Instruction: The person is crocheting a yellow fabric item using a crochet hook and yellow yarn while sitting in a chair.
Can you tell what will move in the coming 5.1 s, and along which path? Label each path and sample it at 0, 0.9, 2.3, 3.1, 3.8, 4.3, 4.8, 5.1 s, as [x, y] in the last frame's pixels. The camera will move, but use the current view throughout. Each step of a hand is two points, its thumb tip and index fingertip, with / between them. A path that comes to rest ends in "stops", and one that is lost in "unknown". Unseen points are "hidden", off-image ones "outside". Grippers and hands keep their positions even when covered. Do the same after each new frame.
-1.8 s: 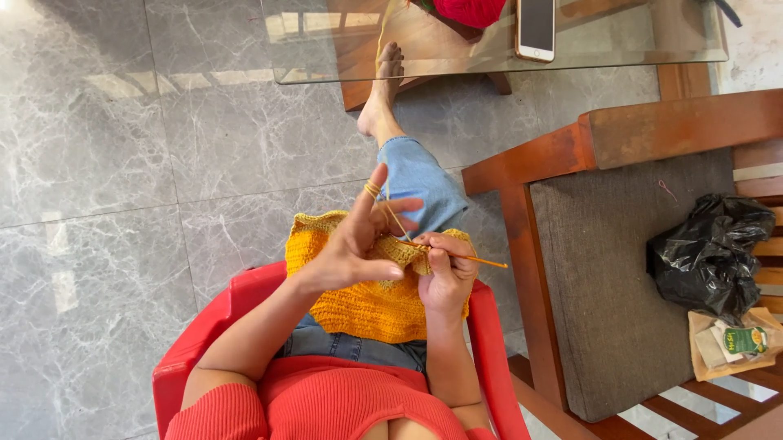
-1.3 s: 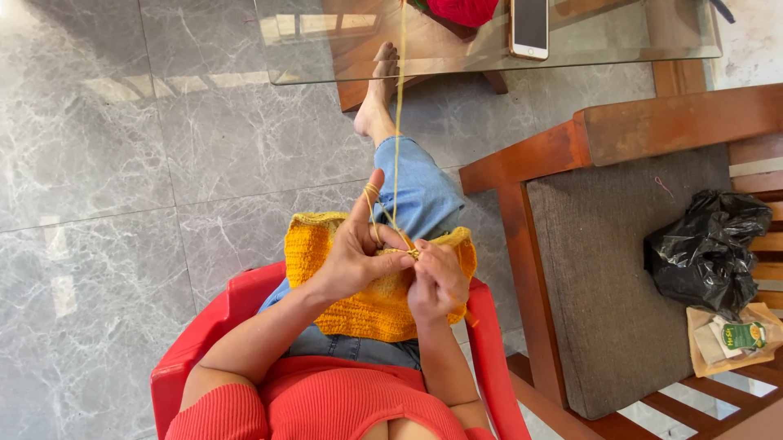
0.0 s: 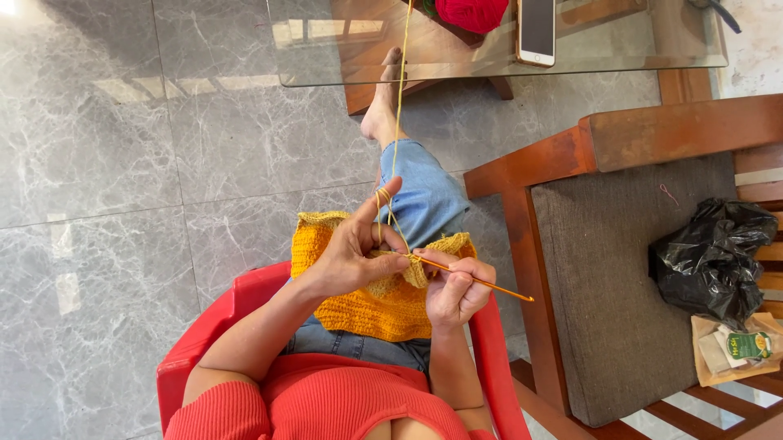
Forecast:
orange crochet hook: [472, 279] [457, 271] [470, 280] [439, 288] [480, 263] [483, 216] [493, 208] [498, 206]
yellow crocheted fabric with working yarn: [379, 288] [380, 288] [380, 284] [388, 292] [401, 286] [406, 253] [407, 233] [412, 230]
left hand: [409, 267]/[396, 180] [417, 264]/[394, 182] [395, 266]/[419, 227] [427, 262]/[403, 182] [432, 270]/[437, 185] [440, 191]/[440, 138] [456, 166]/[464, 122] [446, 198]/[468, 117]
right hand: [472, 274]/[456, 272] [446, 265]/[433, 251] [475, 283]/[454, 278] [429, 267]/[427, 255] [478, 258]/[459, 252] [479, 210]/[463, 212] [486, 203]/[471, 209] [492, 201]/[476, 207]

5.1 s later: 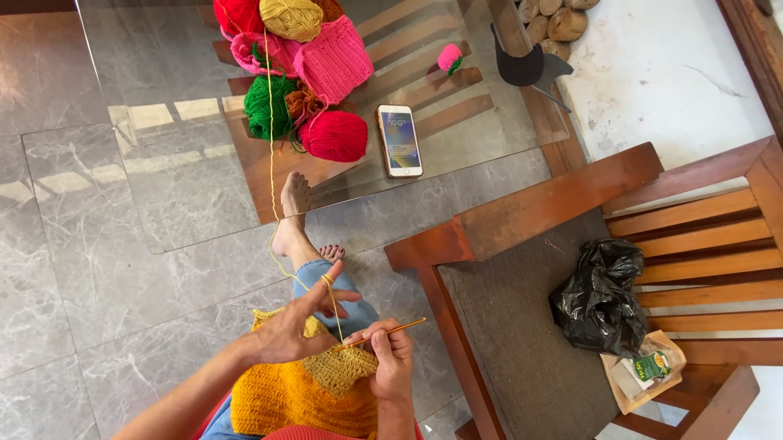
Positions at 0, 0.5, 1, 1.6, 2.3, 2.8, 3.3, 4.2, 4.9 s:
orange crochet hook: [385, 332] [392, 333] [386, 336] [385, 348] [391, 329] [393, 330] [398, 369] outside [383, 438]
yellow crocheted fabric with working yarn: [306, 379] [311, 376] [315, 381] [309, 397] [312, 372] [313, 375] [320, 421] outside outside
left hand: [332, 341]/[338, 264] [338, 359]/[355, 275] [346, 345]/[365, 304] [357, 379]/[353, 296] [365, 356]/[368, 283] [366, 356]/[359, 268] [328, 383]/[328, 407] outside/[349, 410] outside/[331, 426]
right hand: [378, 330]/[366, 336] [387, 329]/[376, 335] [383, 332]/[372, 338] [383, 345]/[370, 349] [387, 326]/[377, 332] [391, 327]/[379, 333] [401, 364]/[389, 368] outside [381, 436]/[368, 428]

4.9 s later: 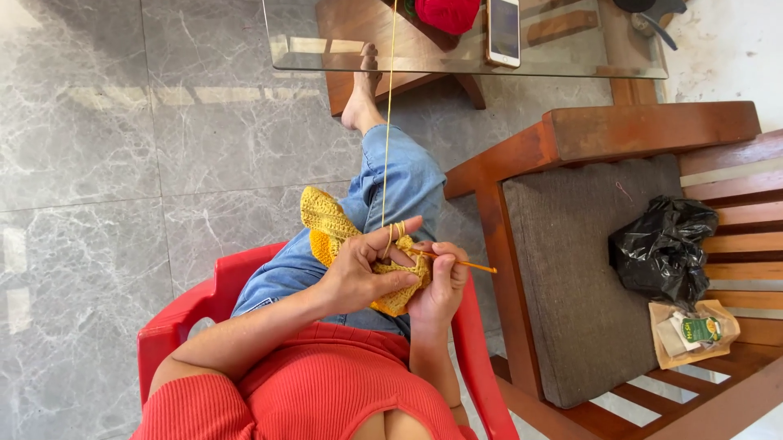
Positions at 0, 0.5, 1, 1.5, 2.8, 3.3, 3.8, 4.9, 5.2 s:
orange crochet hook: [453, 260] [451, 273] [439, 290] [457, 265] [431, 293] [396, 261] [362, 264] [364, 284] [370, 278]
yellow crocheted fabric with working yarn: [373, 260] [368, 260] [371, 258] [370, 261] [366, 271] [334, 319] [340, 330] [326, 340] [326, 330]
left hand: [420, 281]/[420, 218] [414, 270]/[395, 202] [412, 276]/[407, 216] [401, 268]/[407, 222] [392, 268]/[395, 226] [356, 284]/[358, 263] [331, 281]/[333, 275] [327, 295]/[329, 289] [331, 289]/[332, 281]
right hand: [453, 256]/[439, 252] [452, 268]/[444, 260] [424, 265]/[430, 263] [472, 266]/[457, 263] [419, 288]/[413, 274] [392, 256]/[384, 261] [428, 150]/[436, 122] [350, 304]/[333, 278] [343, 285]/[338, 280]

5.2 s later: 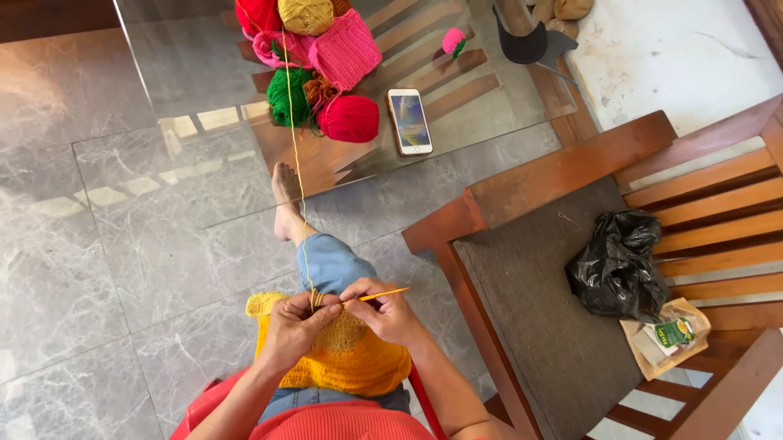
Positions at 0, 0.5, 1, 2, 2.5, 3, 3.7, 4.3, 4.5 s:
orange crochet hook: [373, 296] [423, 273] [450, 302] [457, 308] [462, 288] [453, 294] [459, 296] [469, 310] [472, 311]
yellow crocheted fabric with working yarn: [333, 348] [371, 295] [374, 292] [360, 298] [376, 295] stops
left hand: [336, 309]/[337, 301] [383, 292]/[385, 254] [403, 286]/[398, 246] [382, 293]/[396, 274] [401, 291]/[403, 275] [420, 290]/[392, 216] [409, 294]/[400, 219] [404, 292]/[410, 228] [398, 294]/[412, 234]
right hand: [348, 304]/[343, 299] [412, 269]/[409, 267] [432, 290]/[430, 283] [448, 302]/[439, 300] [462, 288]/[454, 287] [432, 281]/[430, 283] [451, 288]/[443, 281] [460, 301]/[454, 296] [464, 306]/[457, 300]

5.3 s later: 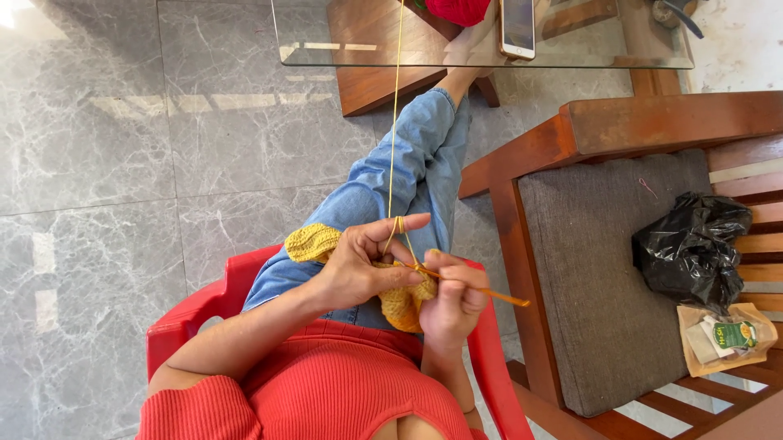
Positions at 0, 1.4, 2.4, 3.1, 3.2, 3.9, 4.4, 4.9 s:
orange crochet hook: [465, 285] [470, 289] [468, 311] [466, 277] [463, 276] [436, 311] [470, 288] [477, 291]
left hand: [422, 285]/[428, 218] [407, 276]/[424, 234] [407, 265]/[418, 242] [403, 247]/[413, 217] [402, 234]/[410, 211] [423, 277]/[386, 179] [413, 302]/[407, 193] [413, 291]/[421, 201]
right hand: [457, 279]/[449, 280] [457, 284]/[451, 278] [457, 297]/[454, 292] [469, 274]/[455, 274] [468, 275]/[453, 275] [419, 280]/[424, 278] [479, 293]/[467, 283] [479, 290]/[469, 287]

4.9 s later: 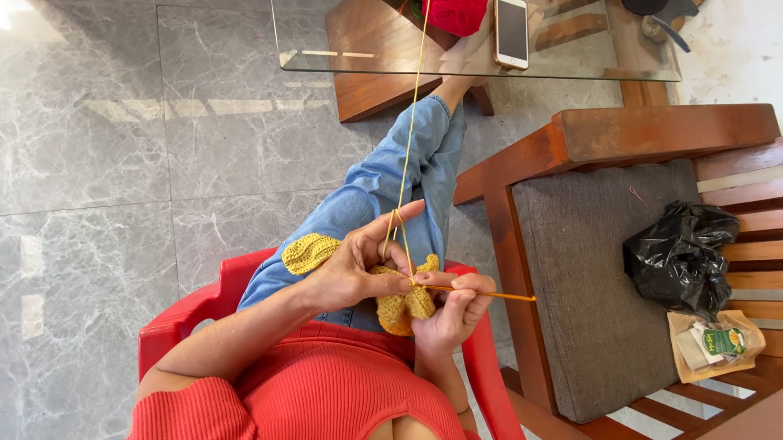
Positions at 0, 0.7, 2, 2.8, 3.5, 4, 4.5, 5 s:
orange crochet hook: [473, 292] [427, 289] [469, 291] [456, 289] [465, 285] [449, 303] [448, 300] [459, 289]
left hand: [412, 291]/[420, 203] [414, 277]/[393, 190] [402, 293]/[427, 233] [416, 284]/[420, 216] [402, 279]/[417, 224] [394, 269]/[417, 237] [410, 274]/[415, 215] [412, 279]/[421, 240]
right hand: [476, 291]/[466, 288] [410, 280]/[417, 279] [477, 294]/[464, 287] [455, 288]/[450, 277] [474, 286]/[462, 281] [430, 288]/[429, 284] [447, 299]/[442, 284] [459, 284]/[451, 280]

